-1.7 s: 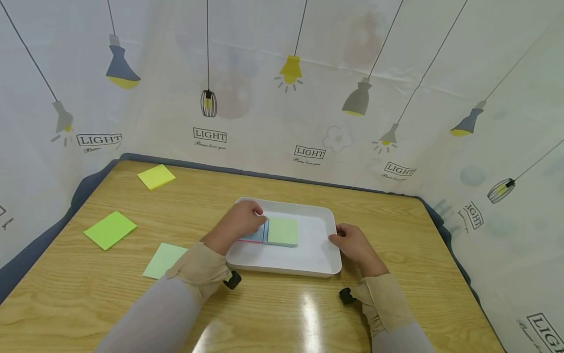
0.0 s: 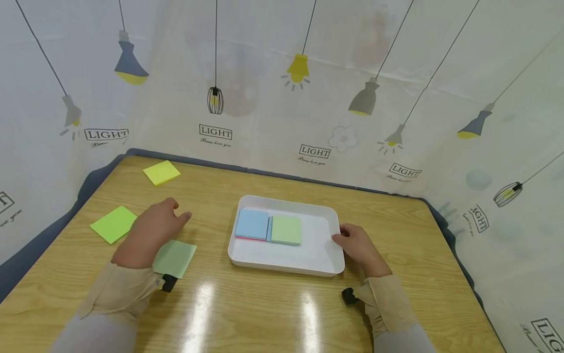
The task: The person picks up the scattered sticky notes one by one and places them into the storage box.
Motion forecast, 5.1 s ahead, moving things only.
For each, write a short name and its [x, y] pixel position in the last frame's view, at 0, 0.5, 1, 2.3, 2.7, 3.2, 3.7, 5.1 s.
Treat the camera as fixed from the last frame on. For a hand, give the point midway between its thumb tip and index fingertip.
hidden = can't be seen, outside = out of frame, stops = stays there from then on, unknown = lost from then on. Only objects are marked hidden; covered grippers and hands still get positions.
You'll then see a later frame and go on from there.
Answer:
pale green sticky note pad: [175, 259] [175, 259] [179, 261] [185, 259] [187, 257] [206, 227] [240, 210] [286, 226]
left hand: [189, 209] [180, 234] [185, 252] [187, 251] [193, 240] [203, 219] [232, 202] [274, 216]

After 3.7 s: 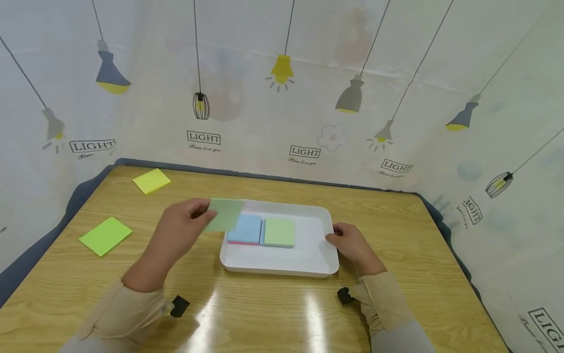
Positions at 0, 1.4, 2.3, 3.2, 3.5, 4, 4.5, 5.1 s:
pale green sticky note pad: [224, 215] [278, 228] stops
left hand: [220, 207] [266, 219] [265, 222] [259, 213] [247, 206] [223, 200] [185, 194] [144, 202]

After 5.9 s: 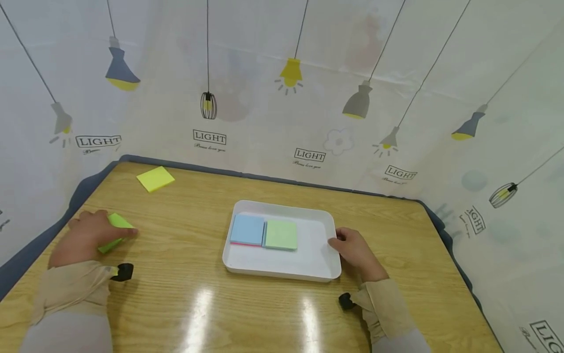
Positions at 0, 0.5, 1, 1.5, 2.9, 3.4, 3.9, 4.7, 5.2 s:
lime green sticky note pad: [110, 231] [118, 235] [124, 236] [129, 233] [202, 211] [236, 215] [279, 218] [310, 231] [315, 235]
left hand: [129, 221] [133, 226] [139, 226] [140, 218] [198, 200] [230, 204] [272, 209] [303, 223] [301, 230]

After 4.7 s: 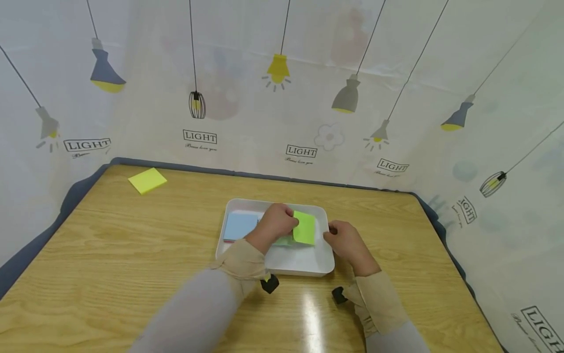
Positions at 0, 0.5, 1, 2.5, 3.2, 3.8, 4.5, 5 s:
left hand: [296, 219] [294, 226] [293, 228] [240, 179] [181, 173] [154, 174] [160, 177] [164, 180]

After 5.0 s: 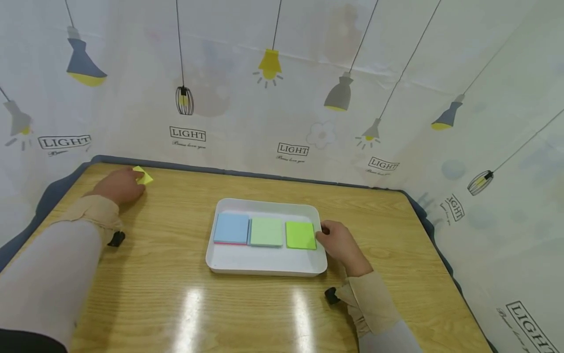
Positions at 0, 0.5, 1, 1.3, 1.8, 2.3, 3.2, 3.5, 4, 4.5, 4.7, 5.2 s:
yellow sticky note pad: [139, 176] [141, 177] [143, 180] [143, 181] [142, 194] [146, 203] [168, 225] [172, 228] [173, 230] [167, 231] stops
left hand: [150, 180] [152, 178] [156, 180] [157, 183] [160, 192] [165, 200] [183, 222] [185, 225] [186, 227] [180, 226] stops

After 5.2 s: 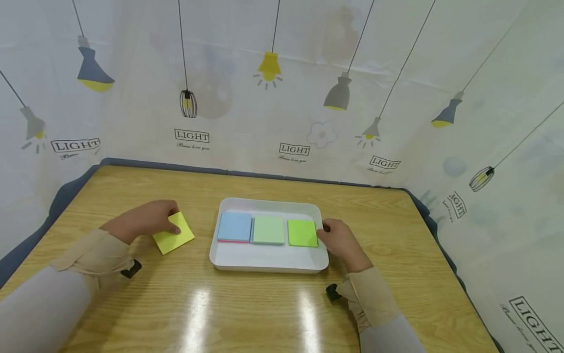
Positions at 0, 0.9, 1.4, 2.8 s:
yellow sticky note pad: [173, 232] [195, 210] [251, 208] [303, 227]
left hand: [185, 222] [198, 200] [248, 198] [293, 221]

